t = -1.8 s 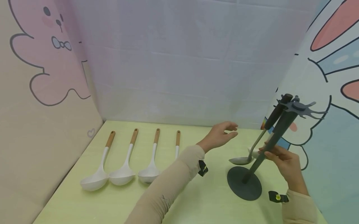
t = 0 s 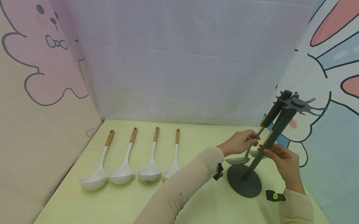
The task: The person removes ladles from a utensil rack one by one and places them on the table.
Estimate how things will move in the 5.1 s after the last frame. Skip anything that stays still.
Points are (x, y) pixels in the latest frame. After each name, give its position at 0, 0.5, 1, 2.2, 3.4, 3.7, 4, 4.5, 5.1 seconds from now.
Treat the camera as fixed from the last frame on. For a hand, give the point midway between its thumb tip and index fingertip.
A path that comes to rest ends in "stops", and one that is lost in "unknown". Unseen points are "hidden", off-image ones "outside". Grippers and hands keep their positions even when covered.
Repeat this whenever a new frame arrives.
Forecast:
steel ladle with black handle: (259, 133) (257, 132) (256, 132) (240, 123) (217, 131) (212, 135) (208, 140) (203, 148) (201, 152)
left hand: (257, 141) (255, 141) (253, 140) (241, 128) (219, 132) (215, 135) (210, 140) (205, 146) (202, 150)

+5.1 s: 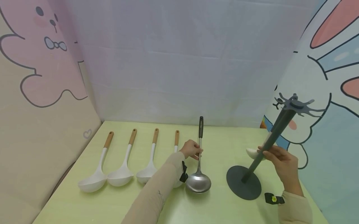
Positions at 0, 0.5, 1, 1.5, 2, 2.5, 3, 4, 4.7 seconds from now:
steel ladle with black handle: (200, 154) (198, 156) (197, 158) (196, 160) (196, 160) (198, 161) (196, 161) (191, 165) (191, 165)
left hand: (201, 152) (201, 155) (201, 157) (199, 158) (198, 158) (197, 160) (196, 161) (196, 156) (200, 152)

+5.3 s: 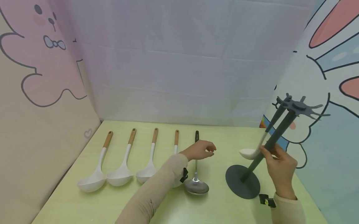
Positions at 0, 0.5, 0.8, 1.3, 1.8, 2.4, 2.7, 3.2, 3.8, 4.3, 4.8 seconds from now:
white ladle with gray handle: (265, 134) (265, 134) (265, 134) (265, 134) (258, 133) (256, 133) (253, 134) (252, 133) (247, 129) (243, 125) (238, 120)
left hand: (214, 152) (227, 145) (235, 138) (253, 128) (261, 134) (256, 138) (249, 143) (247, 142) (242, 138) (236, 133) (228, 126)

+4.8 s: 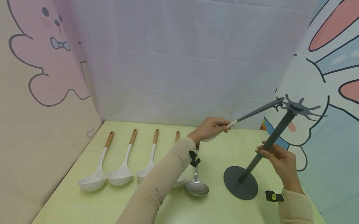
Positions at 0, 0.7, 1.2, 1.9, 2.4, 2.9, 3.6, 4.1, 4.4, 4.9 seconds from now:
white ladle with gray handle: (240, 120) (231, 111) (229, 110) (228, 127) (225, 142) (222, 153) (217, 161) (216, 163) (215, 164) (215, 166)
left hand: (229, 128) (225, 121) (227, 120) (230, 134) (226, 146) (223, 156) (218, 165) (217, 167) (216, 168) (215, 170)

